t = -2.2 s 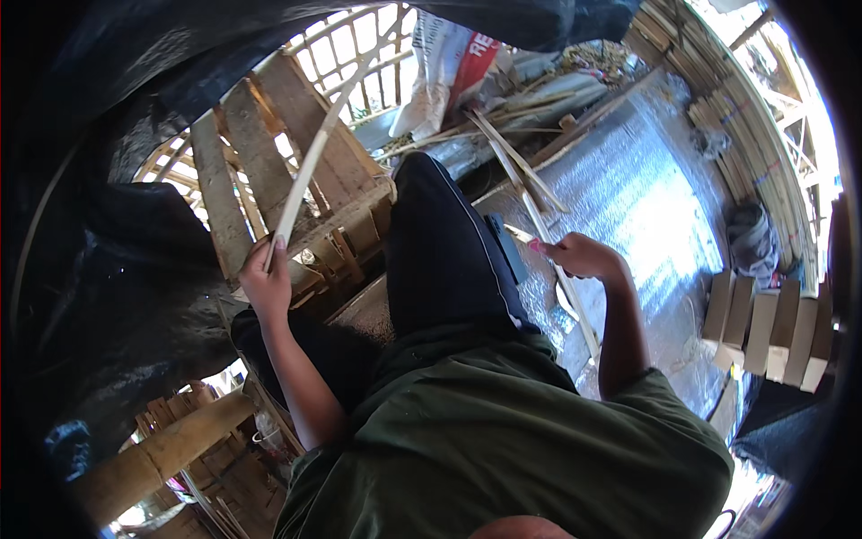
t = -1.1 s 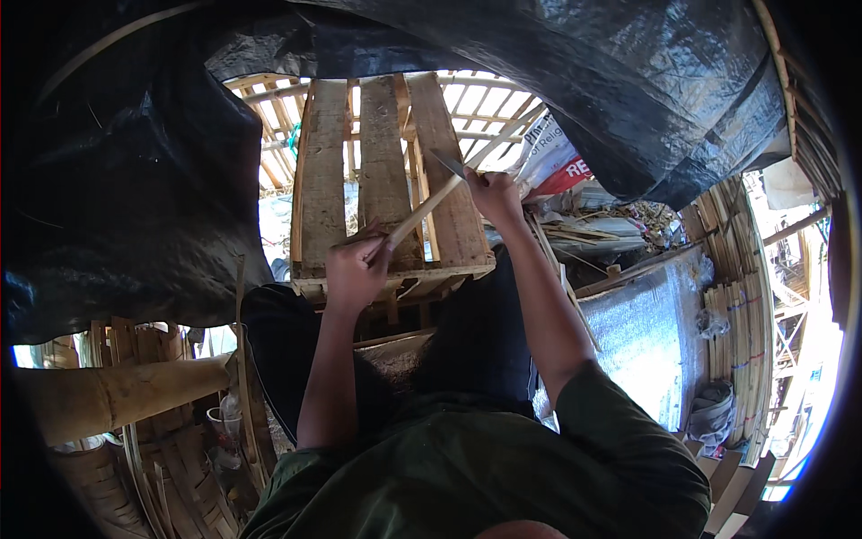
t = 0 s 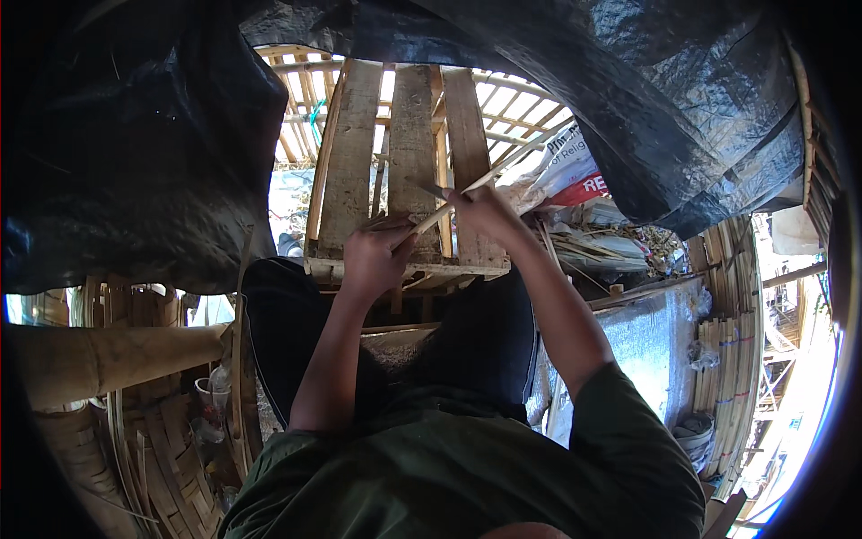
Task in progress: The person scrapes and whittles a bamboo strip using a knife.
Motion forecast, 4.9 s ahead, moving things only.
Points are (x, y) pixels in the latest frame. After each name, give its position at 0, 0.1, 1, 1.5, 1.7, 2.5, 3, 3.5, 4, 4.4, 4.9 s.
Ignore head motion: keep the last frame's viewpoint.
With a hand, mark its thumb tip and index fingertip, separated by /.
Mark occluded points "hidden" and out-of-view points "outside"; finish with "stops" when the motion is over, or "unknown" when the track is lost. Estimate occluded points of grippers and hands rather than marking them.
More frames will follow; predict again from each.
knife with pink handle: (446, 194) (471, 174) (466, 182) (446, 194) (459, 183) (476, 179) (475, 178) (476, 179) (461, 183) (480, 180) (465, 184)
right hand: (449, 184)/(463, 204) (467, 169)/(482, 196) (464, 180)/(474, 198) (448, 191)/(457, 211) (464, 176)/(476, 201) (478, 177)/(489, 202) (479, 177)/(490, 194) (472, 180)/(481, 201) (459, 184)/(470, 204) (475, 189)/(480, 201) (468, 186)/(475, 213)

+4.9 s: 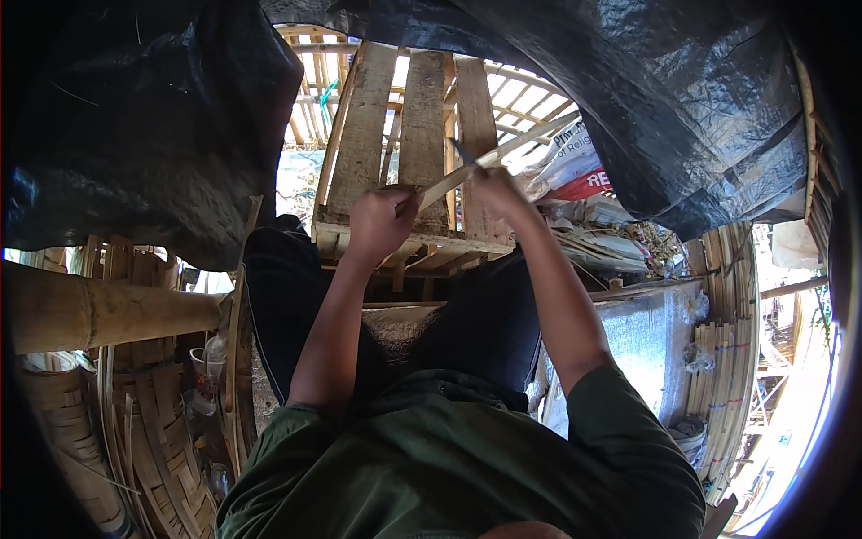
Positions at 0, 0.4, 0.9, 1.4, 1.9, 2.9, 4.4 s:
knife with pink handle: (473, 164) (483, 167) (483, 167) (469, 169) (451, 178) (447, 176) (452, 183)
right hand: (475, 165)/(480, 194) (474, 169)/(480, 197) (469, 174)/(475, 200) (463, 168)/(471, 197) (451, 180)/(459, 209) (450, 182)/(454, 210) (457, 192)/(454, 211)

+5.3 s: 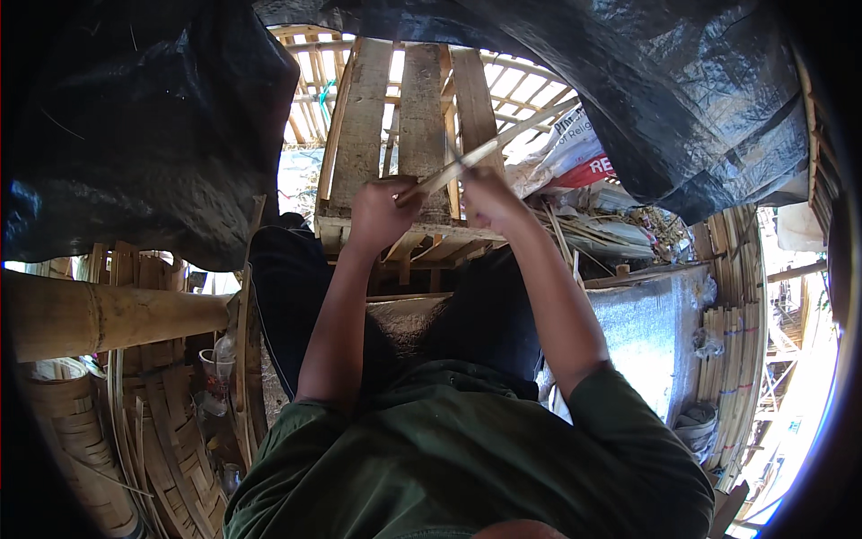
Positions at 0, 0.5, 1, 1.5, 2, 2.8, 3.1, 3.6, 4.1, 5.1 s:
knife with pink handle: (462, 166) (451, 175) (448, 172) (485, 153) (451, 174) (444, 176) (434, 180) (436, 172) (460, 159) (433, 176)
left hand: (420, 199)/(415, 186) (423, 203)/(420, 189) (422, 203)/(417, 189) (425, 197)/(420, 188) (421, 200)/(415, 201) (404, 205)/(400, 201) (403, 200)/(400, 198) (390, 202)/(384, 207) (387, 202)/(385, 203) (380, 203)/(383, 201)
right hand: (458, 164)/(454, 187) (454, 178)/(455, 201) (458, 170)/(455, 189) (472, 166)/(463, 184) (462, 170)/(463, 192) (447, 180)/(454, 210) (439, 186)/(441, 219) (449, 166)/(450, 181) (460, 168)/(457, 186) (449, 169)/(447, 186)

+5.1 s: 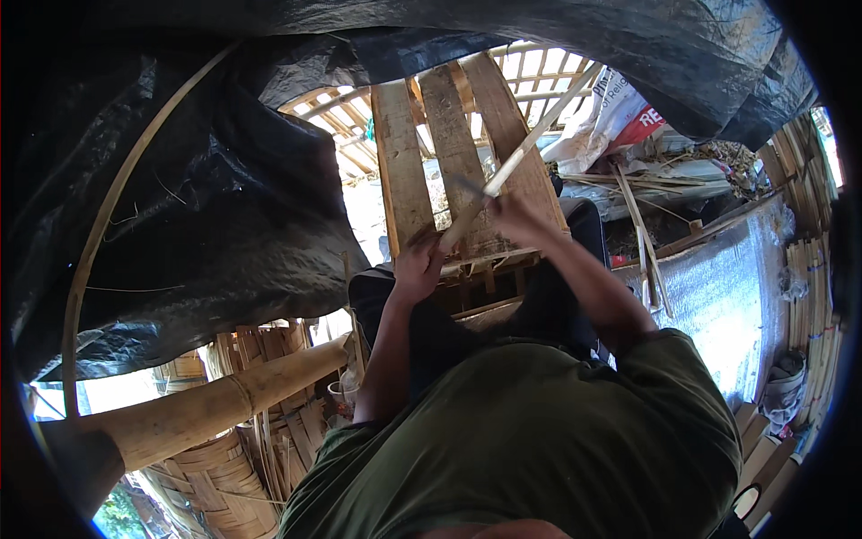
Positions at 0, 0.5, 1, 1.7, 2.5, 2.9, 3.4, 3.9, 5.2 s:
knife with pink handle: (485, 198) (478, 205) (476, 206) (478, 209) (480, 205) (496, 207) (515, 177) (501, 178) (499, 196)
right hand: (496, 188)/(501, 202) (487, 198)/(494, 210) (484, 202)/(491, 211) (488, 202)/(496, 217) (491, 195)/(497, 211) (502, 185)/(505, 208) (504, 183)/(505, 208) (493, 195)/(495, 214) (480, 210)/(487, 228)

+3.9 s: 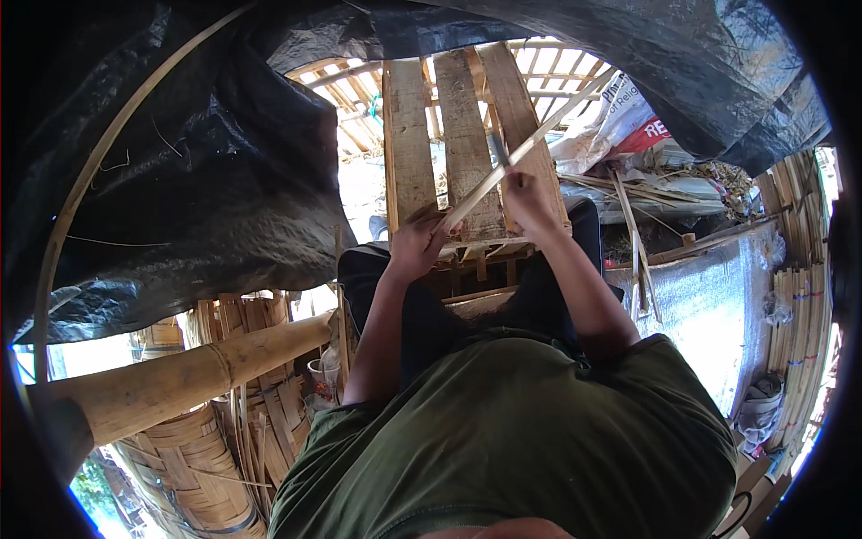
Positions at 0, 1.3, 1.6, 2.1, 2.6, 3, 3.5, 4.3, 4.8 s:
knife with pink handle: (506, 166) (502, 183) (470, 199) (464, 200) (462, 199) (482, 190) (464, 199) (479, 189) (470, 195)
right hand: (498, 181)/(497, 201) (483, 195)/(487, 214) (481, 195)/(488, 211) (477, 197)/(484, 219) (470, 194)/(473, 203) (475, 193)/(480, 212) (467, 198)/(475, 214) (480, 189)/(487, 204) (476, 199)/(482, 209)

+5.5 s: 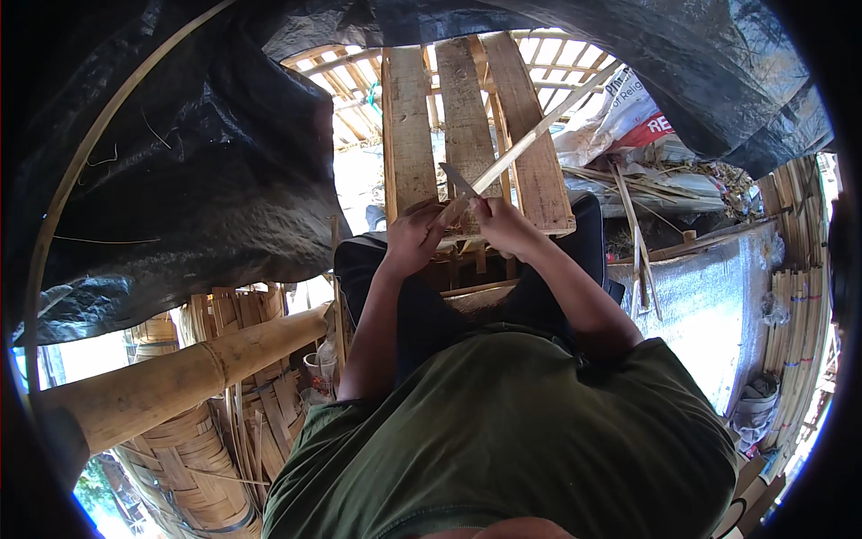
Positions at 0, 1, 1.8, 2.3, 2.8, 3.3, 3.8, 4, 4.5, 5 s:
knife with pink handle: (471, 194) (483, 181) (463, 195) (465, 194) (464, 197) (485, 173) (462, 196) (517, 156) (462, 204) (531, 163)
left hand: (443, 220)/(446, 211) (443, 221)/(446, 212) (444, 221)/(447, 212) (444, 232)/(445, 217) (436, 230)/(440, 237) (437, 232)/(434, 233) stops
right hand: (478, 197)/(479, 219) (472, 198)/(483, 221) (471, 199)/(481, 221) (467, 201)/(473, 222) (466, 199)/(472, 218) (487, 186)/(492, 202) (475, 193)/(484, 213) (505, 169)/(506, 189) (476, 201)/(478, 232) (513, 175)/(505, 194)

